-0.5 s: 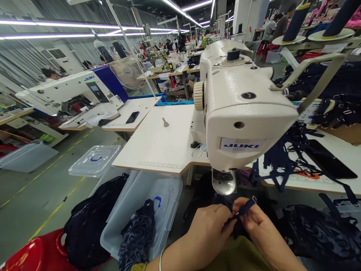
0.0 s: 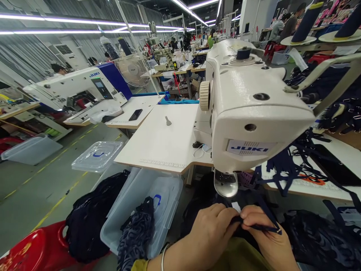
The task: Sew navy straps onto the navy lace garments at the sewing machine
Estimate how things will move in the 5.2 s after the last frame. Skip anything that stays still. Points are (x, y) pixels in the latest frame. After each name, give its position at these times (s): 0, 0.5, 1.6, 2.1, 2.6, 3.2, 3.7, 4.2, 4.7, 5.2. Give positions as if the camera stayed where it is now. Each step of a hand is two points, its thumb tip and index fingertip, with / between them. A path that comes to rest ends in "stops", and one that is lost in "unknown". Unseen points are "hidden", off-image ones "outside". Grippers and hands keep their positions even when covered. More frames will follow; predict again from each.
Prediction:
navy lace garment: (237, 226) (239, 228) (232, 209) (232, 209) (234, 209) (231, 210) (233, 209) (229, 210) (194, 194) (204, 191)
navy lace garment: hidden hidden hidden hidden hidden hidden hidden hidden (345, 235) (334, 237)
navy strap with slider: (262, 227) (266, 233) (240, 177) hidden hidden hidden hidden hidden hidden hidden
left hand: (238, 221)/(239, 217) (238, 223)/(240, 217) (225, 202)/(235, 194) (233, 196)/(231, 183) (234, 195)/(231, 180) (233, 194)/(229, 178) (234, 197)/(230, 180) (226, 227)/(220, 199) (179, 198)/(187, 193) (218, 203)/(225, 203)
right hand: (243, 222)/(247, 227) (242, 222)/(244, 229) (235, 176)/(234, 174) (233, 168)/(229, 173) (231, 165)/(227, 163) unknown

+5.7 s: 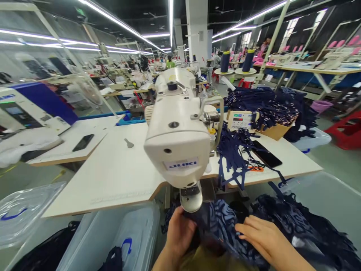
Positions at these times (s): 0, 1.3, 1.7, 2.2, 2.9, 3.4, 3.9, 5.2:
navy lace garment: (220, 222) (202, 217) (199, 215) (198, 218) stops
left hand: (187, 200)/(200, 201) (191, 216)/(196, 203) (192, 222)/(199, 207) (192, 214)/(193, 198) (192, 213)/(193, 198) (193, 214)/(190, 199) (193, 213)/(192, 198) (189, 222)/(195, 204)
right hand: (240, 234)/(235, 234) (202, 186)/(204, 190) (208, 198)/(205, 189) (198, 189)/(200, 195) (200, 187)/(201, 194) (199, 189)/(199, 193) (205, 191)/(204, 187) (200, 186)/(202, 188)

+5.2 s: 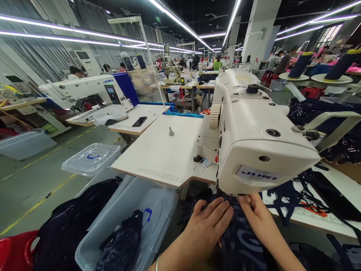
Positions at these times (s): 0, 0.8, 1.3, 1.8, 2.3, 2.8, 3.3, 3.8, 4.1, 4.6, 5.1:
navy lace garment: (237, 230) (236, 224) (237, 219) (240, 223) (231, 223) (237, 224) (239, 225) (241, 226) stops
navy strap with slider: hidden hidden (280, 204) (305, 189) (290, 206) (247, 198) (244, 198) stops
left hand: (223, 225)/(232, 211) (219, 218)/(227, 203) (209, 214)/(228, 201) (217, 216)/(230, 205) (234, 261)/(232, 212) (227, 224)/(235, 219) (230, 230)/(239, 221) (229, 232)/(239, 224) (228, 233)/(238, 220) (232, 232)/(242, 217) (234, 231)/(243, 218)
right hand: (240, 196)/(239, 198) (242, 192)/(238, 192) (278, 192)/(284, 198) (310, 181)/(308, 179) (285, 201)/(282, 203) (237, 199)/(238, 202) (237, 197)/(238, 198) (238, 195)/(236, 187) (238, 196)/(236, 193) (239, 196)/(239, 201) (240, 198)/(240, 201)

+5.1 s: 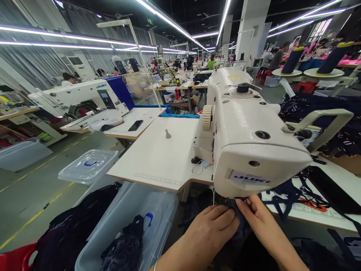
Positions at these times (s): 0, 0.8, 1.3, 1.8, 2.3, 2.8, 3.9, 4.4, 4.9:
navy lace garment: (241, 227) (245, 224) (246, 224) (245, 224) (244, 222) (244, 223) (226, 214) (202, 219) (212, 235)
navy strap with slider: (243, 199) hidden hidden hidden hidden hidden hidden (237, 207) hidden
left hand: (234, 236)/(242, 221) (240, 222)/(236, 205) (240, 223)/(236, 205) (240, 223)/(234, 205) (239, 226)/(234, 206) (242, 225)/(236, 206) (213, 222)/(204, 224) (159, 206)/(158, 203) (172, 200)/(171, 200)
right hand: (238, 199)/(238, 202) (234, 184)/(230, 184) (231, 185)/(228, 186) (229, 186)/(227, 187) (233, 187)/(226, 182) (233, 186)/(227, 181) (228, 181)/(223, 175) (255, 181)/(250, 180) (360, 218)/(341, 217)

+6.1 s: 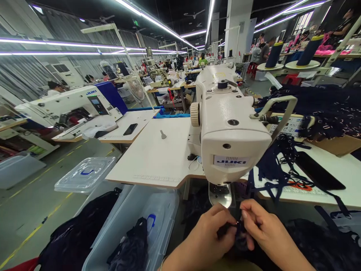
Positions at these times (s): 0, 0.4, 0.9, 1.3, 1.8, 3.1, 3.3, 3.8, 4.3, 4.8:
navy lace garment: (239, 239) (239, 230) (239, 233) (235, 237) (235, 237) (240, 227) (236, 229) (236, 238) (236, 236) (233, 238)
navy strap with slider: (239, 213) (246, 210) (238, 206) (234, 217) (235, 217) (238, 198) (235, 208) (256, 218) (250, 212) (249, 215)
left hand: (231, 229)/(238, 230) (231, 227)/(227, 226) (227, 219)/(228, 217) (228, 223)/(228, 225) (227, 225)/(234, 230) (228, 219)/(222, 216) (232, 218)/(225, 215) (232, 223)/(233, 222) (235, 224)/(231, 225) (232, 225)/(227, 230)
right hand: (238, 213)/(239, 221) (243, 209)/(239, 206) (244, 211)/(240, 206) (236, 224)/(232, 221) (240, 227)/(234, 230) (247, 212)/(242, 209) (239, 221)/(230, 216) (241, 220)/(241, 222) (240, 220)/(239, 221) (238, 221)/(237, 223)

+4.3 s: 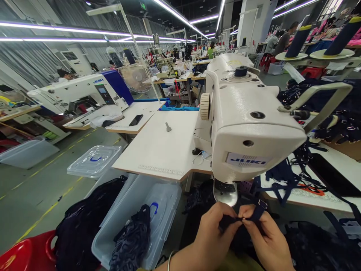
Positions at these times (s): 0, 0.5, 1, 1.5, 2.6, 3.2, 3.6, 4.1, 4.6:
navy lace garment: (240, 235) (237, 236) (233, 228) (233, 219) (222, 197) (223, 196) (224, 195) (233, 194) (230, 195)
navy strap with slider: (257, 212) (256, 216) (237, 198) (236, 188) hidden hidden hidden hidden hidden
left hand: (239, 222)/(235, 223) (237, 223)/(231, 228) (227, 209)/(219, 207) (224, 215)/(231, 207) (231, 204)/(230, 190) (230, 203)/(230, 190) (230, 203)/(228, 189) (233, 203)/(229, 189) (229, 204)/(229, 197)
right hand: (245, 219)/(244, 220) (242, 219)/(241, 222) (232, 205)/(229, 204) (231, 191)/(234, 187) (232, 174)/(228, 171) (230, 173)/(227, 170) (229, 175)/(226, 172) (242, 182)/(240, 182) unknown

